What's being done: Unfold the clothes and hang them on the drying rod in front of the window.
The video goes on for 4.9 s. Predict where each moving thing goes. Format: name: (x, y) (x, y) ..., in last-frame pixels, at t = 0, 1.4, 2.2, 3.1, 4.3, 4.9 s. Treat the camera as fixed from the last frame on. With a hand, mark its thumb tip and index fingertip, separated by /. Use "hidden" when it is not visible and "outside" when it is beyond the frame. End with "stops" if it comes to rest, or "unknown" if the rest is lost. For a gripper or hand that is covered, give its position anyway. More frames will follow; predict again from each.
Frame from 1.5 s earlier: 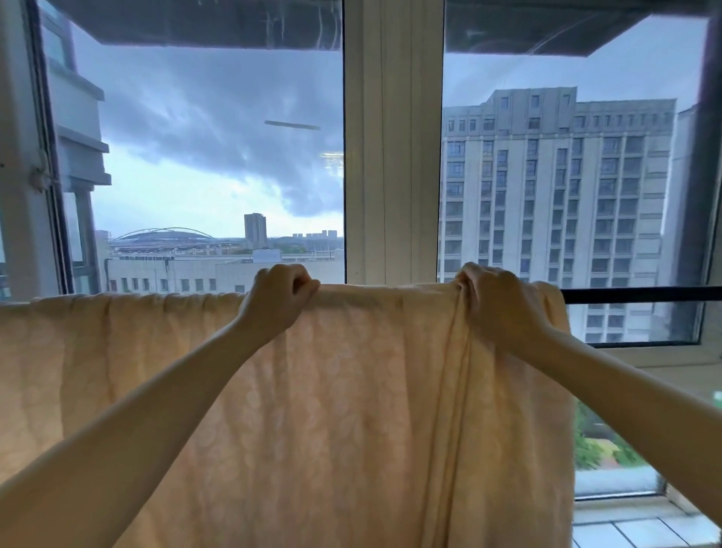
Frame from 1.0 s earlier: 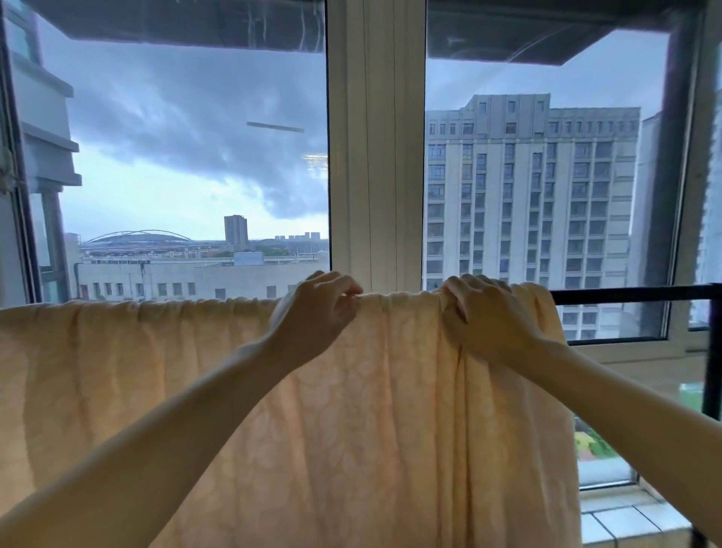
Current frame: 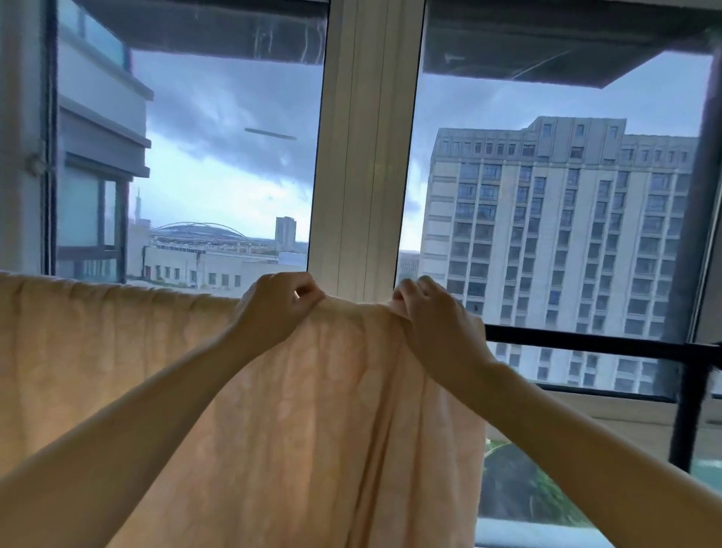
peach patterned sheet with navy trim: (288, 418) (297, 429) (334, 428) (388, 426) (473, 463) (510, 458)
left hand: (323, 289)/(320, 300) (341, 295)/(336, 301) (381, 314)/(379, 315) (438, 318)/(430, 321) (458, 309)/(449, 323) (560, 328)/(556, 329)
right hand: (400, 307)/(395, 296) (435, 313)/(415, 305) (451, 318)/(448, 318) (463, 306)/(469, 318) (610, 326)/(581, 320) (658, 329)/(642, 338)

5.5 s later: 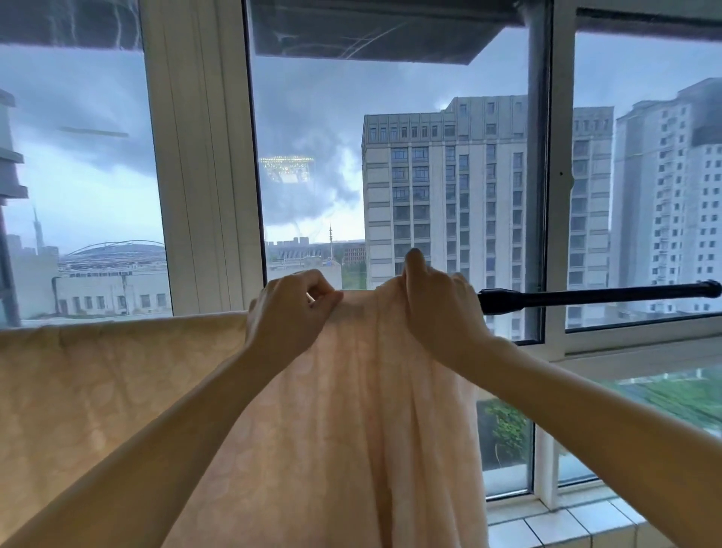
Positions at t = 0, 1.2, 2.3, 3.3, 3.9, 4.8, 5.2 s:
peach patterned sheet with navy trim: (288, 435) (289, 429) (270, 441) (235, 454) (165, 473) (203, 446) (217, 465)
left hand: (341, 287)/(334, 296) (299, 292)/(301, 299) (315, 290)/(314, 293) (303, 273)/(310, 288) (216, 283)/(223, 311) (247, 262)/(253, 286) (313, 286)/(296, 290)
right hand: (412, 274)/(409, 279) (454, 308)/(443, 297) (404, 280)/(391, 286) (328, 258)/(333, 266) (304, 314)/(292, 306) (361, 233)/(360, 245) (308, 238)/(304, 248)

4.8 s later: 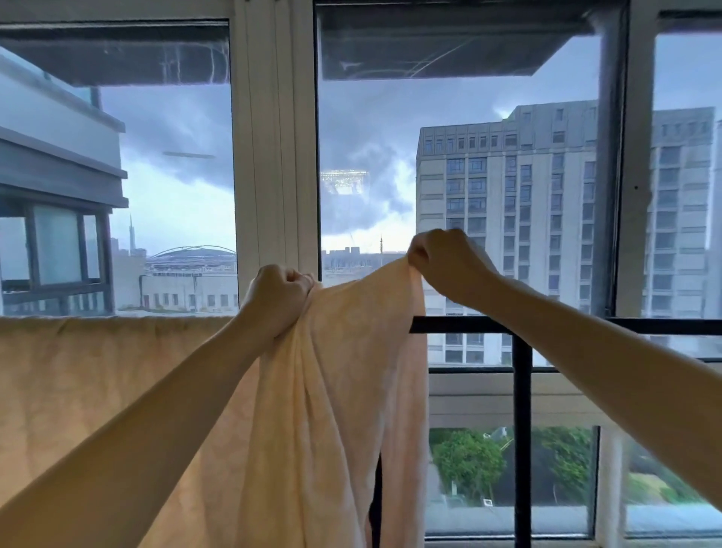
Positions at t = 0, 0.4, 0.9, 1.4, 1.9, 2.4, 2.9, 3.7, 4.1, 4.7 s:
peach patterned sheet with navy trim: (265, 429) (277, 447) (244, 432) (248, 424) (308, 413) (423, 425) (435, 432) (425, 435) (415, 453) (414, 462)
left hand: (309, 270)/(313, 292) (366, 295)/(351, 298) (304, 297)/(296, 299) (316, 283)/(314, 301) (348, 269)/(360, 278) (471, 266)/(473, 296) (494, 305)/(498, 310) (436, 321)/(436, 307) (425, 317)/(430, 307) (421, 310)/(424, 309)
right hand: (413, 248)/(411, 258) (364, 251)/(360, 260) (336, 313)/(339, 299) (340, 282)/(337, 291) (463, 254)/(452, 262) (558, 237)/(555, 239) (518, 301)/(516, 303) (584, 290)/(568, 279) (559, 301)/(559, 306) (563, 303)/(562, 306)

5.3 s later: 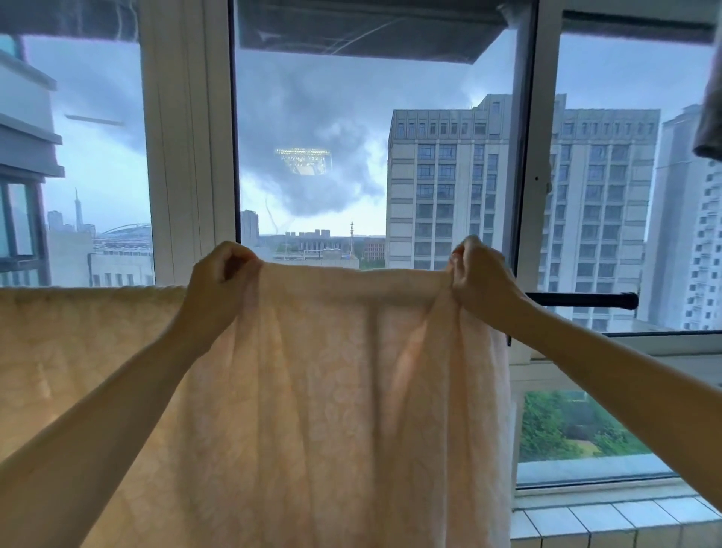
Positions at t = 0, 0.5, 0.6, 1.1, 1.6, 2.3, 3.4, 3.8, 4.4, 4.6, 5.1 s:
peach patterned sheet with navy trim: (271, 407) (287, 407) (290, 401) (308, 382) (318, 383) (328, 386) (411, 405) (409, 416) (437, 430) (461, 426) (442, 427)
left hand: (255, 258)/(263, 262) (316, 280)/(312, 272) (343, 281)/(340, 271) (320, 252)/(327, 262) (376, 272)/(371, 275) (304, 263)/(309, 275) (480, 265)/(484, 277) (480, 267)/(460, 268) (512, 254)/(512, 272) (541, 253)/(530, 270) (553, 253)/(547, 263)
right hand: (454, 256)/(452, 258) (454, 263)/(455, 261) (449, 263)/(458, 255) (488, 244)/(481, 253) (483, 273)/(490, 270) (528, 260)/(516, 256) (500, 279)/(490, 279) (472, 262)/(486, 275) (502, 266)/(520, 263) (511, 284)/(515, 277) (512, 253)/(519, 254)

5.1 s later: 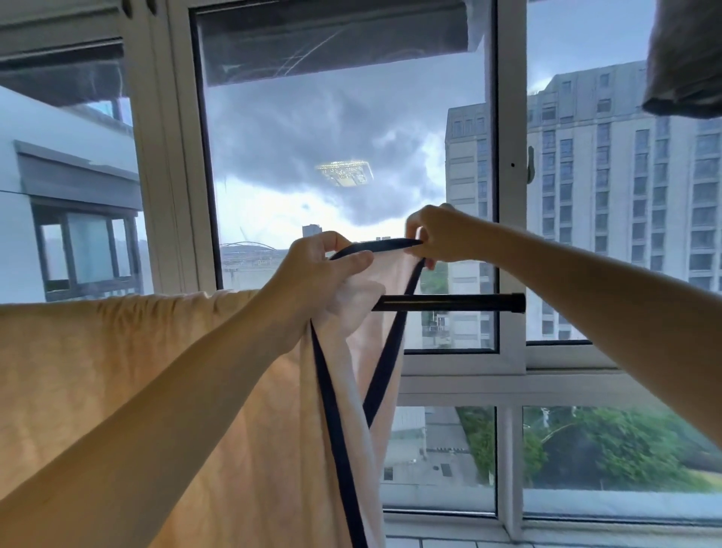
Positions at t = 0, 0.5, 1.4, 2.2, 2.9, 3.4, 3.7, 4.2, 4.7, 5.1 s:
peach patterned sheet with navy trim: (259, 435) (310, 444) (328, 532) (282, 499) (243, 485) (227, 491) (234, 501) (222, 499) (263, 483) (259, 481)
left hand: (375, 250)/(365, 261) (405, 294)/(385, 322) (430, 353)/(407, 387) (440, 477)/(427, 469) (271, 535)/outside outside outside outside outside outside
right hand: (404, 252)/(411, 251) (487, 307)/(490, 310) (468, 347)/(477, 366) (436, 430)/(445, 465) (436, 499)/(449, 545) outside outside outside outside outside

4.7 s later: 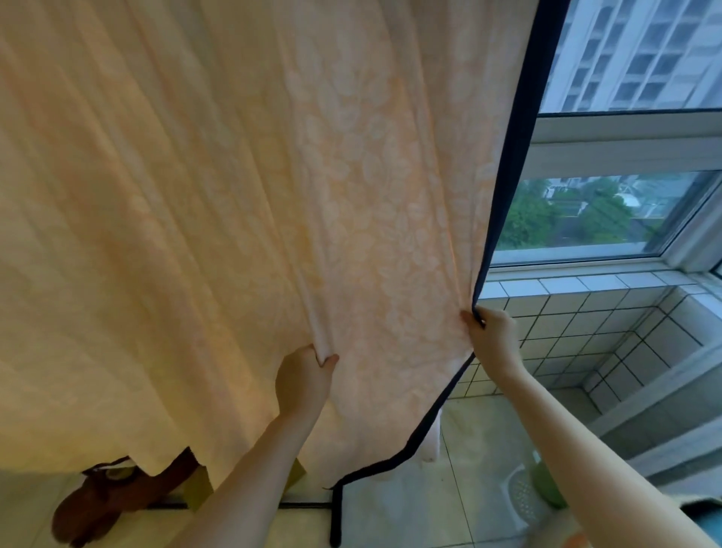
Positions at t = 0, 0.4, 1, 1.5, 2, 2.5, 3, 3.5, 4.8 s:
peach patterned sheet with navy trim: (254, 237) (250, 235) (228, 234) (174, 231) (200, 222) (182, 225) (169, 230) (134, 244) (91, 155)
left hand: (338, 353)/(329, 367) (334, 358)/(329, 367) (205, 310)/(200, 302) (113, 286)/(48, 275) (133, 312)/(117, 325) (120, 329)/(113, 339) (101, 324)/(99, 337) (49, 245)/(53, 254) outside
right hand: (465, 314)/(462, 329) (461, 321)/(467, 345) (307, 310)/(325, 302) (297, 272)/(305, 288) (327, 276)/(335, 292) (217, 322)/(254, 331) (287, 311)/(293, 323) (197, 236)/(218, 265) outside

